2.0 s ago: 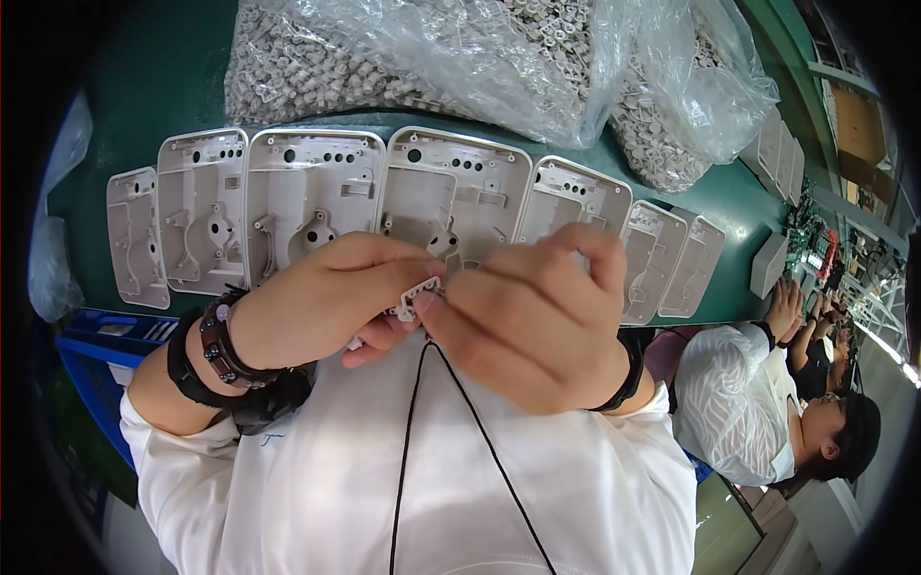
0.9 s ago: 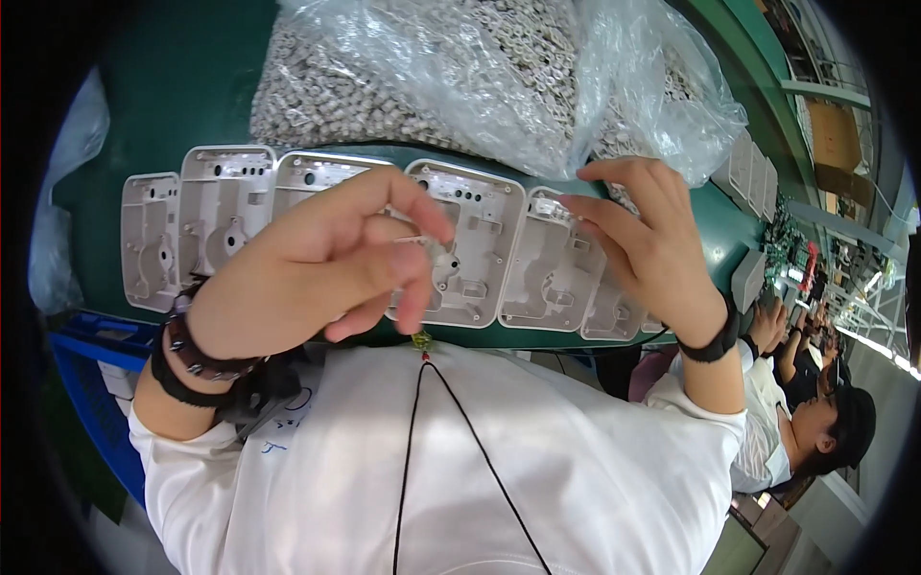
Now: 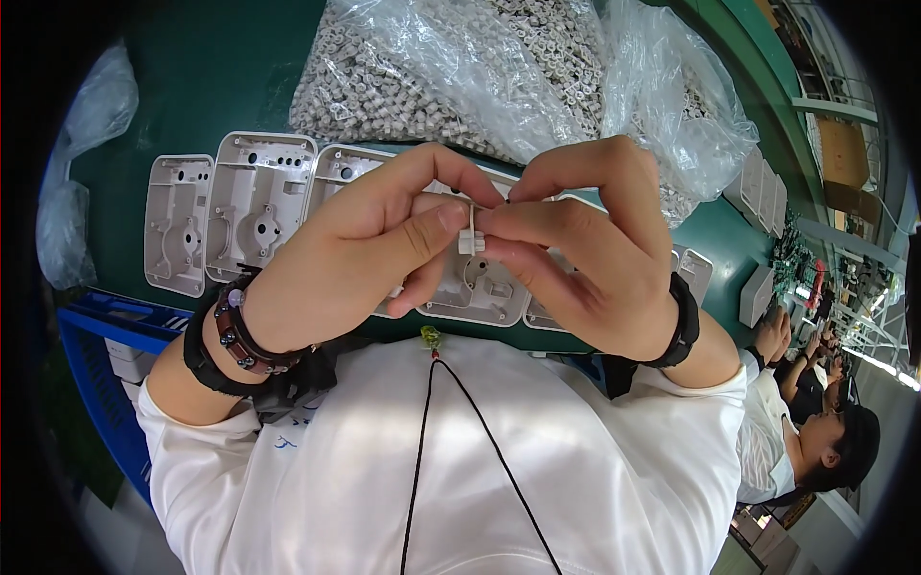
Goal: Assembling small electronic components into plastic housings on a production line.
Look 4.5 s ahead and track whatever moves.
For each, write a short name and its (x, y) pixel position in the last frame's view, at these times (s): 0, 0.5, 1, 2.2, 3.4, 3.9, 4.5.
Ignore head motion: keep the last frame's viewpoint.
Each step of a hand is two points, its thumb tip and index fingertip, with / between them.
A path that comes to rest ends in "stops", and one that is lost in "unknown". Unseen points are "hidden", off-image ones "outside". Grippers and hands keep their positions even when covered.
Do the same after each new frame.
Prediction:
handful of small white plastic buttons: hidden (326, 220) (211, 110) hidden (290, 169) (248, 128) hidden
small white plastic button strip: (471, 234) (561, 160) hidden hidden hidden hidden hidden
small white plastic button strip: hidden hidden hidden (344, 143) (333, 142) (377, 153) hidden
left hand: (471, 210)/(488, 206) (371, 115)/(412, 123) (197, 71)/(224, 59) (317, 127)/(356, 125) (337, 169)/(329, 156) (250, 91)/(270, 90) (253, 82)/(291, 78)
right hand: (498, 252)/(501, 221) (559, 200)/(568, 180) (515, 207)/(513, 199) (383, 145)/(382, 123) (376, 147)/(355, 130) (404, 153)/(396, 140) (408, 174)/(412, 170)

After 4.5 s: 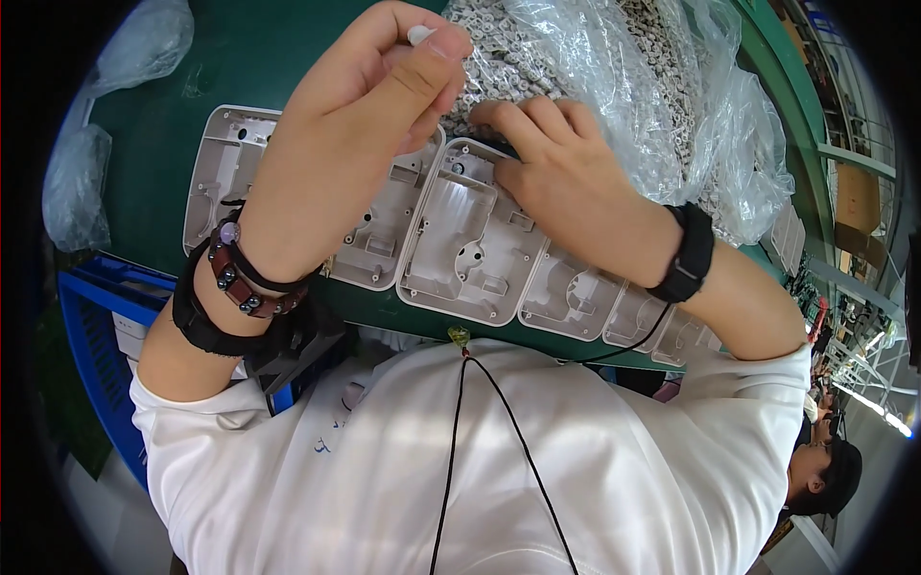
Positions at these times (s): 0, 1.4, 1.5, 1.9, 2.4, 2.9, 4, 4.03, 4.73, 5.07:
small white plastic button strip: (420, 36) (397, 117) hidden hidden hidden hidden hidden hidden hidden hidden
right hand: (518, 184)/(521, 180) (419, 103)/(427, 88) (404, 125)/(404, 114) (418, 127)/(417, 123) outside outside (385, 99)/(358, 79) (448, 93)/(415, 69) (751, 289)/(804, 303) (766, 283)/(798, 298)

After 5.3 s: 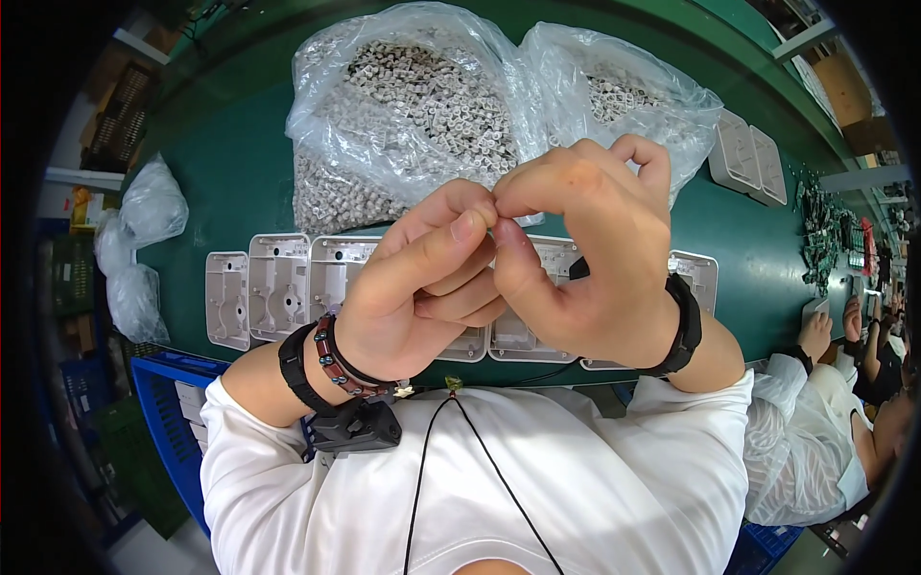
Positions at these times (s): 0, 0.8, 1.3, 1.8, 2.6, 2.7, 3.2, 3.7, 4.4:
handful of round white plastic buttons: hidden hidden hidden hidden hidden hidden hidden (609, 45) (575, 349)
left hand: (461, 206)/(500, 223) (494, 213)/(528, 222) (485, 209)/(526, 219) (435, 177)/(485, 200) (264, 197)/(269, 241) (269, 197)/(273, 240) (299, 201)/(300, 250) (363, 201)/(377, 223) (573, 278)/(627, 296)
right hand: (519, 221)/(510, 212) (549, 236)/(554, 236) (537, 229)/(537, 222) (523, 248)/(527, 243) (592, 105)/(576, 88) (598, 96)/(582, 80) (592, 78)/(590, 67) (597, 46)/(597, 42) (544, 364)/(538, 333)

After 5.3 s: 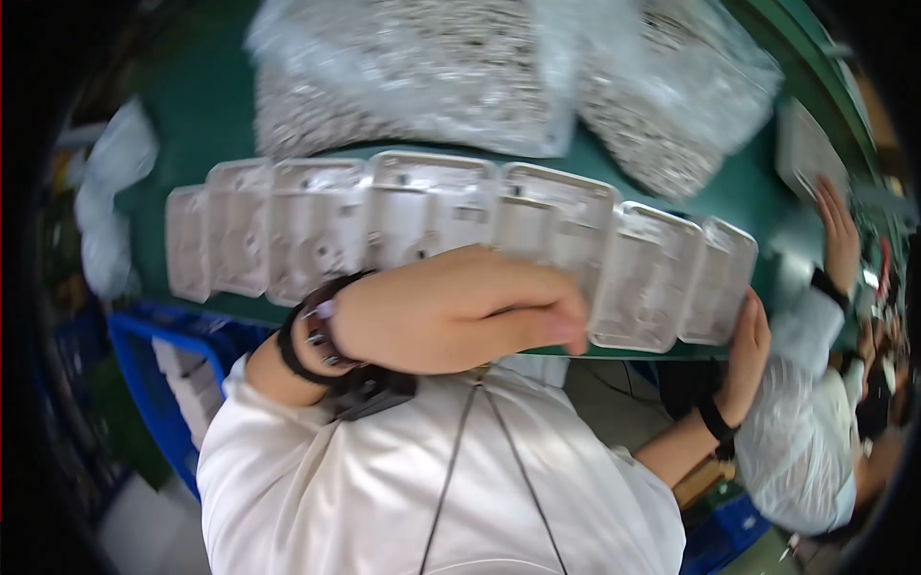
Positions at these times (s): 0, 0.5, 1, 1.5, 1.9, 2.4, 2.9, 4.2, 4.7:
white plastic housing: (187, 241) (142, 247) stops
white plastic housing: (237, 227) (174, 231) (163, 237) stops
white plastic housing: (317, 227) (225, 235) (200, 235) stops
white plastic housing: (429, 213) (301, 230) (259, 236) stops
white plastic housing: (554, 230) (409, 218) (340, 226) stops
white plastic housing: (645, 276) (536, 220) (462, 293) stops
white plastic housing: (717, 280) (649, 246) (564, 291) stops
round white plastic button: hidden hidden (661, 329) (634, 325) (554, 208) hidden hidden hidden hidden
left hand: (561, 332)/(565, 344) (615, 345)/(617, 340) (629, 358)/(627, 341) (544, 372)/(549, 341) (503, 319)/(517, 285) (429, 185)/(484, 175) (379, 231)/(432, 219) (317, 263)/(366, 225) unknown
right hand: (750, 300)/(741, 288) (683, 294)/(669, 283) (701, 329)/(690, 266) (624, 332)/(644, 315) (591, 224)/(577, 211) (543, 237)/(509, 208) (437, 255)/(431, 226) (431, 243)/(384, 203) (486, 221)/(463, 181)

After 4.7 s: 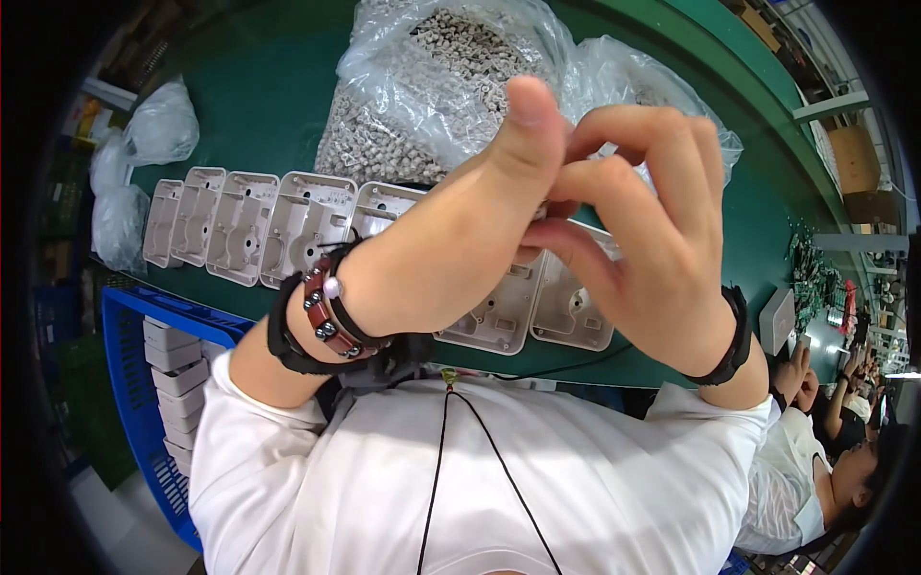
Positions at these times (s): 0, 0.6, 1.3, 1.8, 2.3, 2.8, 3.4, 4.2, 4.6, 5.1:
handful of round white plastic buttons: hidden (294, 235) (280, 222) (273, 215) (283, 207) (260, 201) hidden hidden hidden hidden
round white plastic button: hidden hidden hidden hidden hidden (261, 170) (256, 166) (317, 188) hidden hidden
left hand: (495, 38)/(594, 158) (351, 234)/(367, 217) (336, 295)/(349, 267) (263, 140)/(337, 170) (243, 122)/(327, 127) (251, 117)/(309, 151) (248, 149)/(273, 186) (284, 226)/(286, 182) (283, 228)/(283, 185) (281, 228)/(280, 187)
right hand: (548, 225)/(559, 193) (375, 223)/(362, 190) (401, 208)/(403, 203) (339, 188)/(322, 164) (296, 220)/(277, 194) (268, 175)/(266, 167) (259, 153)/(247, 137) (337, 193)/(334, 192) (333, 194)/(331, 190) (320, 195)/(320, 189)

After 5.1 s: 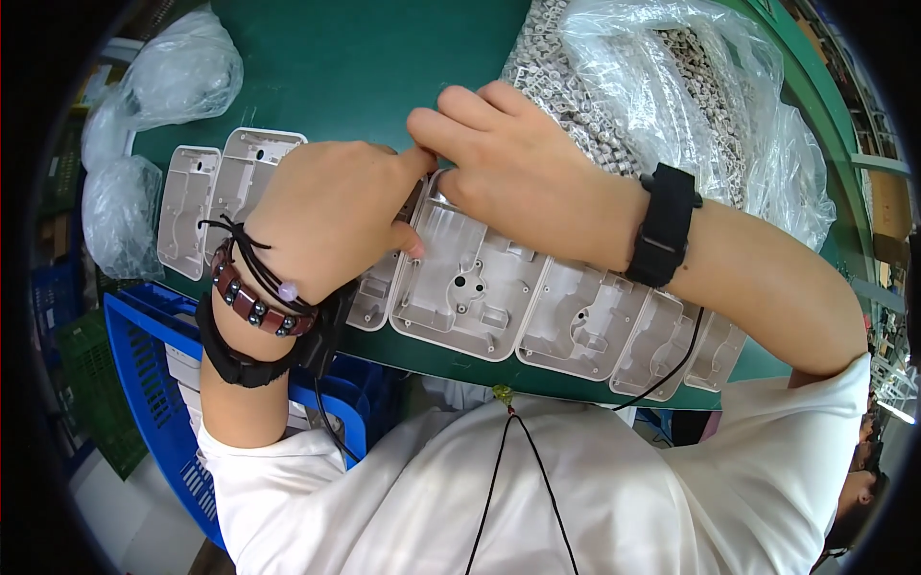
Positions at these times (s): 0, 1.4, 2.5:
left hand: (407, 240)/(404, 177) (406, 248)/(397, 185) (398, 242)/(385, 188)
right hand: (477, 202)/(470, 190) (463, 194)/(455, 191) (456, 186)/(449, 182)

